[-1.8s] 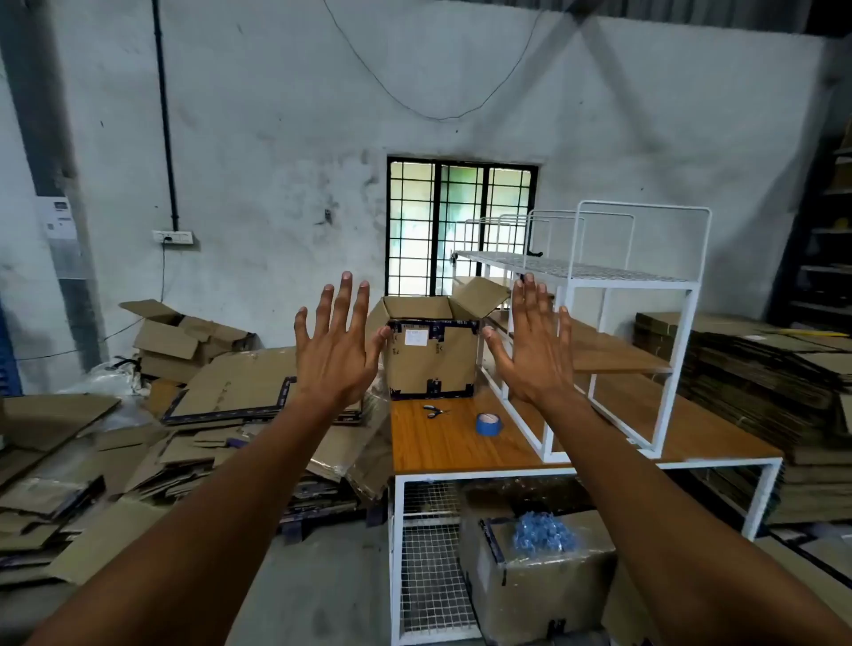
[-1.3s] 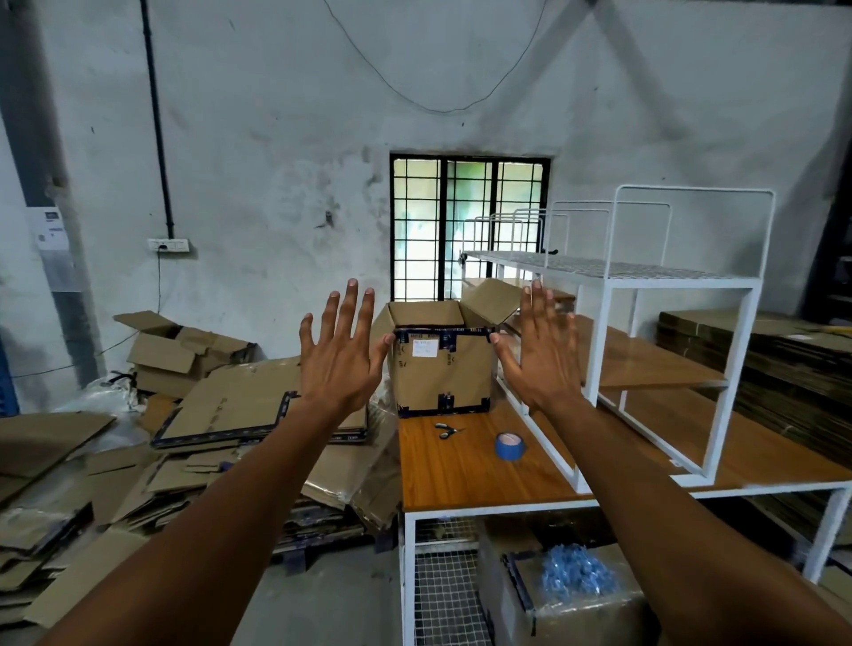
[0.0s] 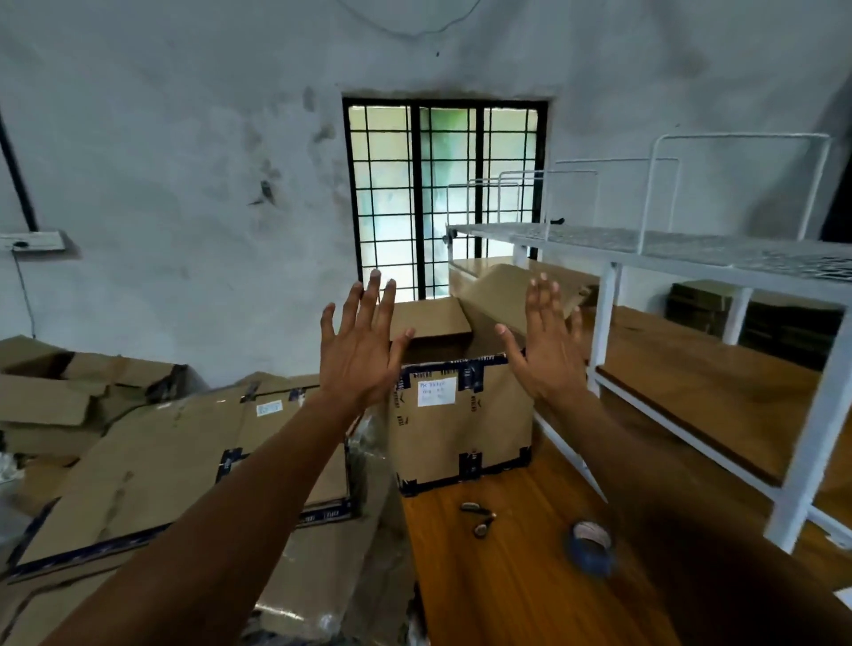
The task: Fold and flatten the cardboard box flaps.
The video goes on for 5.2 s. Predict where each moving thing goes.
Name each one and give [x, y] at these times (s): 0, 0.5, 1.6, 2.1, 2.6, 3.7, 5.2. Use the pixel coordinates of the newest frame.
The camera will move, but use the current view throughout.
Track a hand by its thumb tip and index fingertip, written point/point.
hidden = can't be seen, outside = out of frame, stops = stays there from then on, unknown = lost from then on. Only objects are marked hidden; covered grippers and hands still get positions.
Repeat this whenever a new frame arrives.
left hand: [406, 325]/[385, 280] [407, 314]/[391, 282] [409, 341]/[399, 346] [420, 355]/[404, 364] [410, 355]/[407, 359] [403, 348]/[409, 341] [403, 339]/[404, 350]
right hand: [504, 327]/[538, 282] [482, 313]/[510, 277] [459, 333]/[469, 310] [455, 342]/[459, 332] [457, 341]/[464, 329] [468, 380]/[485, 348] [442, 385]/[447, 356]

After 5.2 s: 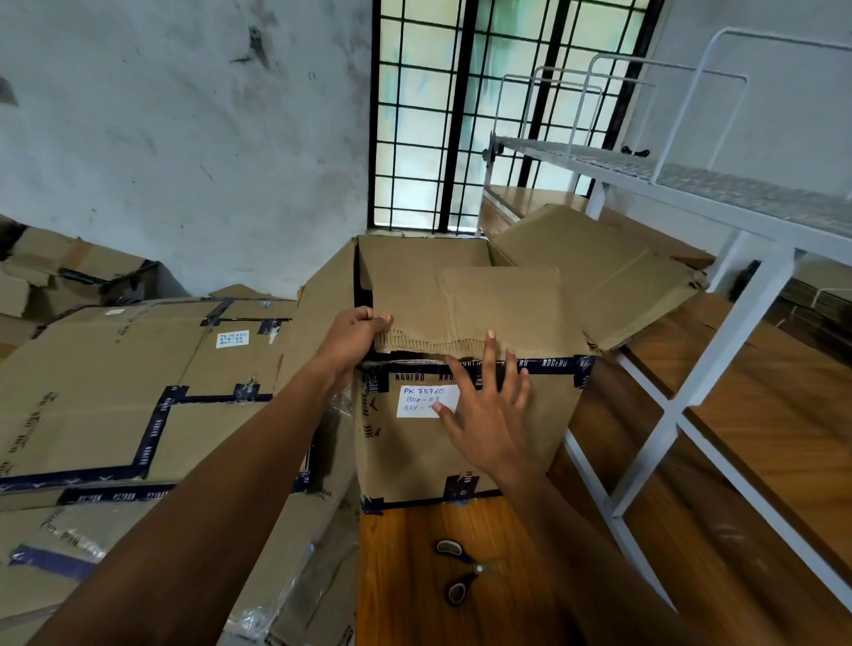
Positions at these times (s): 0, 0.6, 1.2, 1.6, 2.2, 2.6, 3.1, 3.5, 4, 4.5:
left hand: [389, 317]/[389, 331] [388, 317]/[390, 325] [388, 318]/[388, 333] [388, 319]/[390, 330] [386, 335]/[378, 303] [411, 337]/[405, 333] [392, 334]/[398, 328] [418, 298]/[430, 285] [385, 349]/[389, 343] [381, 367]/[391, 359]
right hand: [438, 401]/[456, 355] [441, 394]/[467, 361] [361, 408]/[373, 360] [430, 401]/[443, 353] [500, 421]/[529, 369] [494, 409]/[515, 347] [494, 423]/[517, 352] [489, 427]/[519, 354] [486, 429]/[517, 354] [493, 430]/[514, 353]

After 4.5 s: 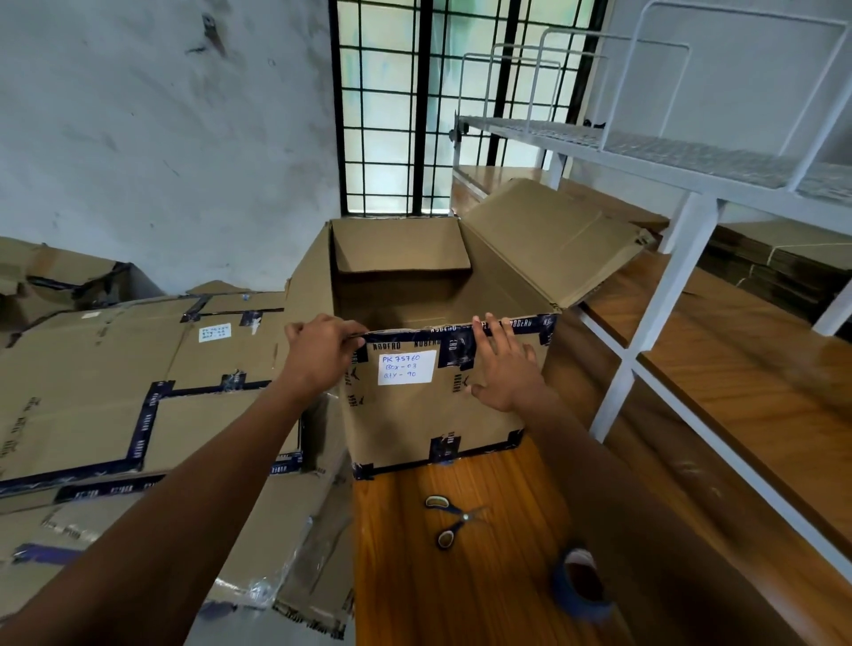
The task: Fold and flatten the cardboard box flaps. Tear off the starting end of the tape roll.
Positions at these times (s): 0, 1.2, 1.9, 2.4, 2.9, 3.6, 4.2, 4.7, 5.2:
blue tape roll: [582, 582] hidden [588, 558] [578, 557] [581, 556] [580, 544] [572, 533] stops
left hand: [357, 335]/[366, 329] [442, 516]/[442, 471] [542, 586]/[532, 535] [537, 577]/[534, 521] [536, 577]/[546, 516] [532, 566]/[551, 508] [525, 573]/[545, 516] [537, 573]/[552, 520] [559, 551]/[556, 525]

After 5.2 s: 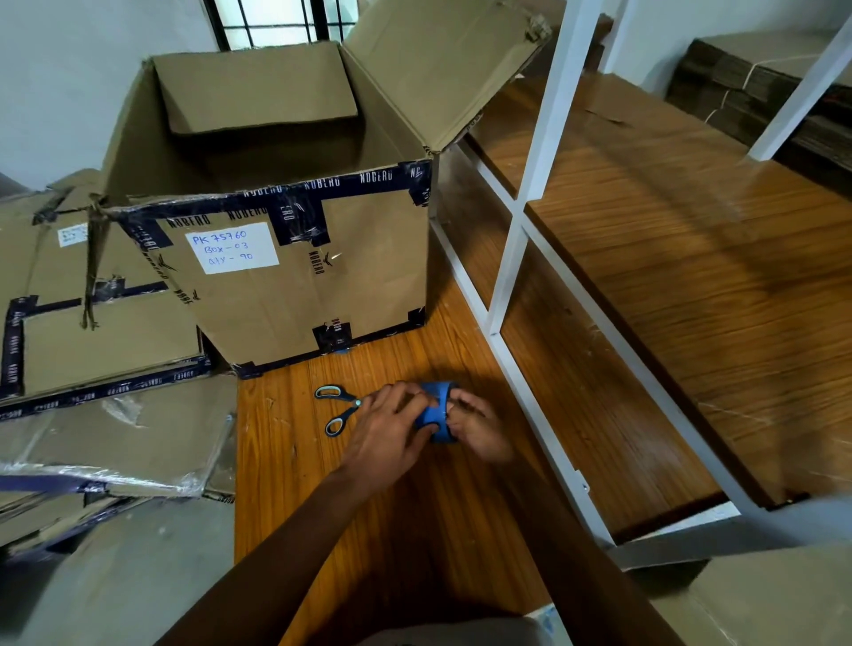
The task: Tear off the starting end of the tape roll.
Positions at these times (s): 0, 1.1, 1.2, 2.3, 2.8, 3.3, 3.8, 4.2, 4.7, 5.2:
blue tape roll: [437, 412] [435, 420] [433, 421] [429, 419] [430, 420] [434, 429] [430, 432] [437, 433] [445, 430] [449, 443]
left hand: [430, 429]/[430, 404] [429, 438]/[431, 409] [430, 434]/[431, 404] [423, 415]/[427, 400] [422, 412]/[427, 405] [427, 415]/[432, 411] [423, 402]/[431, 400] [423, 420]/[431, 408] [424, 422]/[430, 415] [443, 408]/[445, 407]
right hand: [448, 417]/[448, 403] [444, 422]/[438, 403] [438, 425]/[433, 404] [437, 437]/[423, 407] [437, 436]/[423, 409] [434, 442]/[426, 423] [439, 446]/[428, 420] [446, 446]/[439, 417] [455, 439]/[450, 416] [454, 470]/[450, 446]

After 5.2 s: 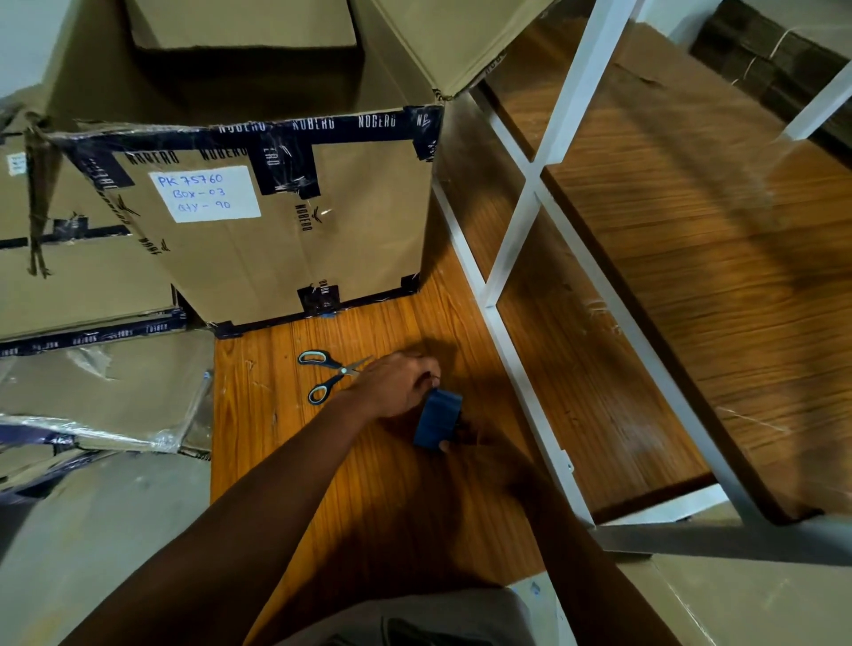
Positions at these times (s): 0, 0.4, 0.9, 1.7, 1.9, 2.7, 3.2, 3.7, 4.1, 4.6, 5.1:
blue tape roll: [438, 420] [440, 413] [441, 406] [446, 397] [444, 401] [447, 398] [438, 395] [437, 390] [437, 385] [435, 379] [436, 371]
left hand: [434, 384]/[437, 382] [433, 377]/[434, 380] [429, 388]/[433, 382] [429, 399]/[434, 382] [436, 407]/[442, 359] [432, 370]/[439, 366] [423, 355]/[428, 360] [415, 362]/[420, 363] [412, 368]/[416, 366] [407, 359]/[411, 355] [408, 358]/[409, 352]
right hand: [442, 447]/[439, 422] [453, 432]/[444, 411] [453, 414]/[446, 396] [458, 393]/[449, 388] [458, 381]/[446, 392] [469, 347]/[447, 373] [450, 331]/[435, 376] [454, 334]/[442, 367] [461, 332]/[449, 362] [455, 324]/[442, 355] [466, 319]/[457, 345]

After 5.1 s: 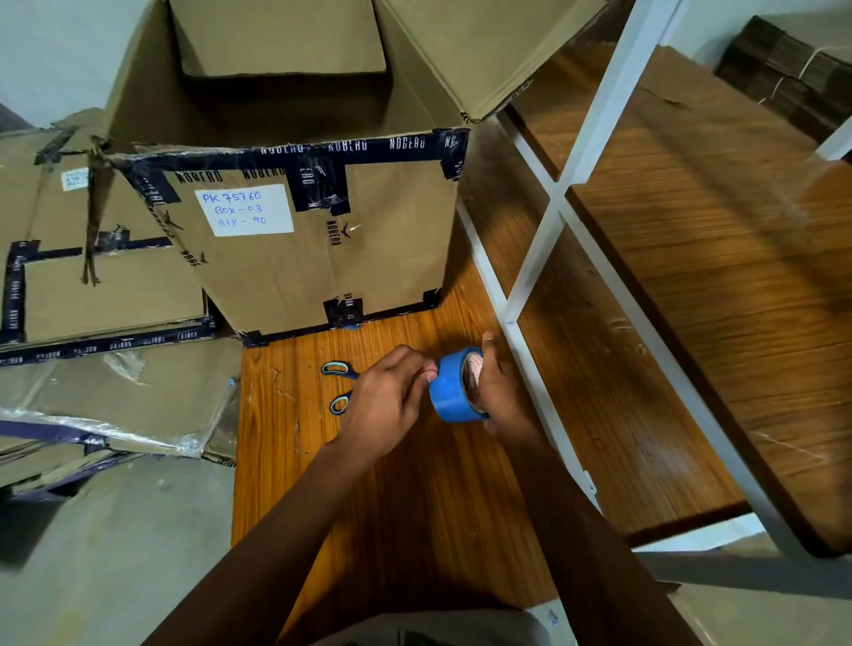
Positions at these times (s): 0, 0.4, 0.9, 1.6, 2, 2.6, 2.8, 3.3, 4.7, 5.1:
blue tape roll: [458, 385] [464, 379] [470, 374] [470, 371] [469, 372] [474, 371] [476, 369] [474, 361] [479, 355] [473, 361]
left hand: [430, 372]/[431, 366] [436, 373]/[437, 367] [448, 379]/[444, 357] [447, 382]/[442, 354] [445, 380]/[439, 354] [448, 381]/[445, 355] [448, 382]/[444, 375] [450, 371]/[446, 344] [440, 359]/[441, 356] [437, 362]/[438, 369]
right hand: [489, 334]/[478, 360] [500, 335]/[481, 362] [504, 334]/[483, 357] [507, 330]/[486, 351] [506, 331]/[485, 353] [513, 332]/[490, 355] [515, 330]/[489, 351] [513, 320]/[480, 341] [510, 304]/[487, 334] [502, 313]/[478, 344]

